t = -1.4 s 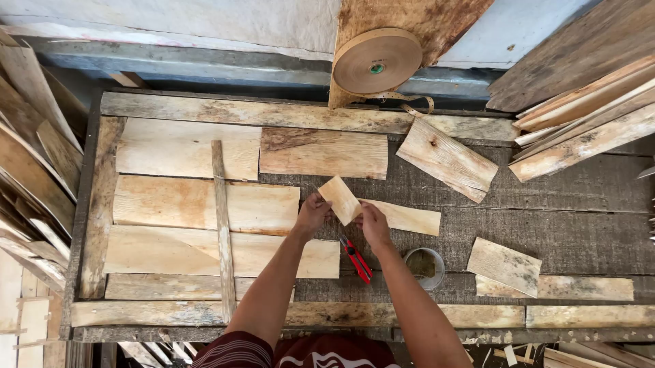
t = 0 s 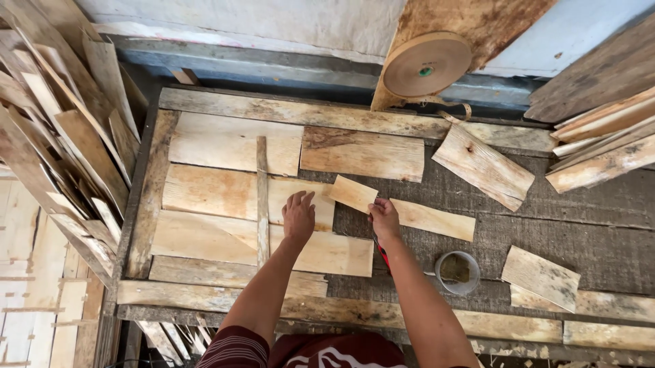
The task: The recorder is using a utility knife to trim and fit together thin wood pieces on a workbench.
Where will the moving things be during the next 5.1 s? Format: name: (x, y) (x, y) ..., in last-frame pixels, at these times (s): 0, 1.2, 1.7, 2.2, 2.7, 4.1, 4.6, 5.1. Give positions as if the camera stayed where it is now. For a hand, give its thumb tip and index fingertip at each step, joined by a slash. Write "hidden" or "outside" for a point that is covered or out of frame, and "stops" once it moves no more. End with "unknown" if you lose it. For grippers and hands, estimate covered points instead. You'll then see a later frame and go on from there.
small pale rectangular veneer piece: (353, 194) (333, 183) (332, 183) (332, 184) (332, 184) (332, 184) (332, 184) (324, 171)
left hand: (313, 208)/(312, 192) (314, 171)/(309, 151) (313, 172)/(309, 153) (297, 165)/(304, 152) (306, 164)/(305, 151) (305, 162)/(311, 143) stops
right hand: (370, 204)/(373, 201) (341, 160)/(352, 140) (342, 160)/(351, 139) (342, 161)/(351, 140) (343, 160)/(351, 140) (356, 160)/(354, 146) (333, 197)/(337, 172) (324, 185)/(332, 158)

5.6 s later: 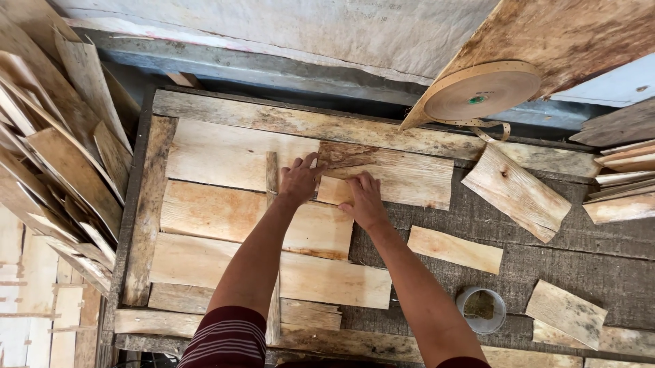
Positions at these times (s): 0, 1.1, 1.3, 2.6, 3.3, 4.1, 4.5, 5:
left hand: (317, 181)/(326, 165) (312, 184)/(328, 166) (325, 191)/(327, 166) stops
right hand: (339, 208)/(347, 180) (334, 208)/(339, 180) (333, 209)/(338, 180) (354, 200)/(358, 181) stops

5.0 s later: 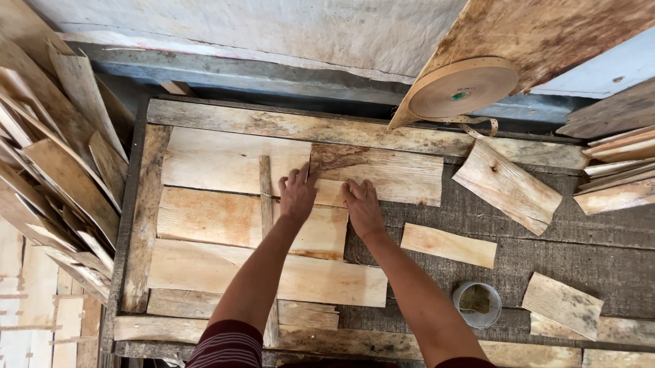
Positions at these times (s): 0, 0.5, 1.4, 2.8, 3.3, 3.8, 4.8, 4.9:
red utility knife: hidden hidden (402, 290) (380, 243) (382, 239) (348, 185) stops
left hand: (316, 189)/(316, 171) (334, 213)/(334, 188) (331, 211)/(330, 185) (330, 211)/(334, 183) (331, 212)/(331, 185) stops
right hand: (345, 202)/(345, 185) (346, 201)/(343, 184) (385, 279)/(403, 268) (377, 253)/(385, 242) (375, 247)/(384, 239) (338, 190)/(348, 182) stops

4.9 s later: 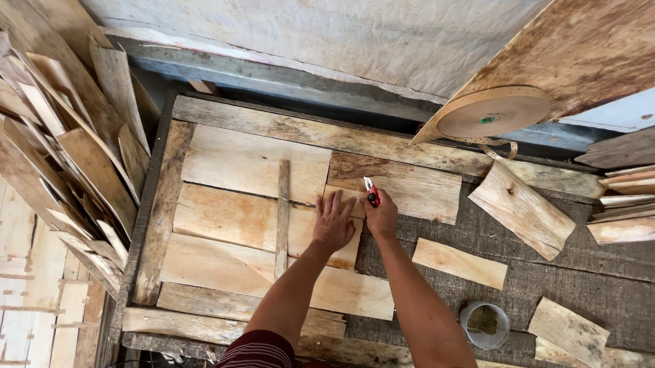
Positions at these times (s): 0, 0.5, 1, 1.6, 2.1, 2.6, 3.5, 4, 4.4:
red utility knife: (372, 194) (372, 194) (371, 194) (376, 194) (375, 185) (354, 182) (341, 188) (339, 186) (335, 184)
right hand: (361, 198)/(371, 192) (362, 199)/(371, 191) (360, 201)/(371, 193) (365, 201)/(373, 199) (372, 192)/(373, 174) (361, 190)/(355, 173) (355, 193)/(340, 180) (354, 194)/(337, 182) (351, 188)/(336, 179)

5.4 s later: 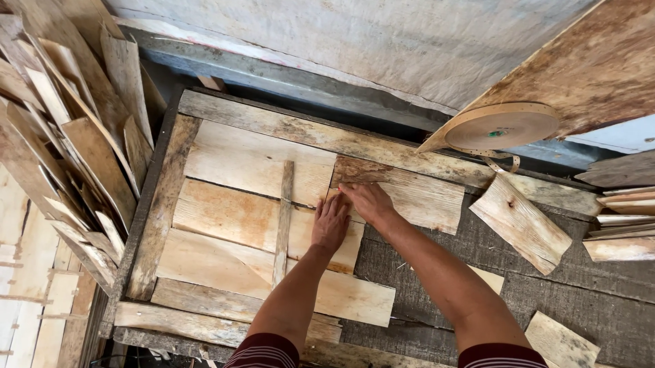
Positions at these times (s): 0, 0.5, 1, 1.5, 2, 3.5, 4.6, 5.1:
red utility knife: (342, 191) (345, 191) (348, 190) (355, 190) (363, 191) (380, 197) (383, 216) (374, 217)
left hand: (349, 217)/(347, 201) (350, 216)/(347, 202) (350, 216)/(346, 202) (350, 215)/(347, 203) (349, 215)/(348, 202) (352, 214)/(349, 199) (348, 224)/(364, 196) (349, 225)/(364, 197)
right hand: (360, 196)/(342, 184) (365, 197)/(345, 183) (368, 197)/(349, 184) (377, 199)/(357, 184) (382, 204)/(364, 187) (402, 207)/(382, 192) (384, 225)/(388, 204) (375, 226)/(383, 205)

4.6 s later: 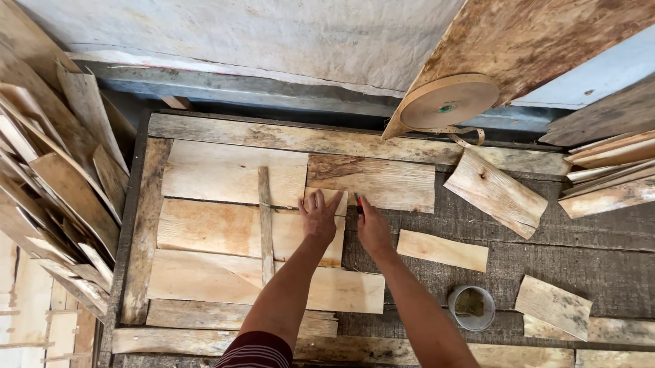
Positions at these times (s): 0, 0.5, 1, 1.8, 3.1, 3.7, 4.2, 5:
red utility knife: (359, 205) (351, 208) (349, 208) (347, 215) (348, 207) (348, 218) (351, 209) (348, 213)
right hand: (361, 215)/(363, 194) (353, 216)/(358, 195) (351, 216)/(355, 195) (349, 224)/(353, 201) (349, 215)/(354, 193) (349, 228)/(353, 206) (352, 216)/(358, 195) (350, 221)/(354, 199)

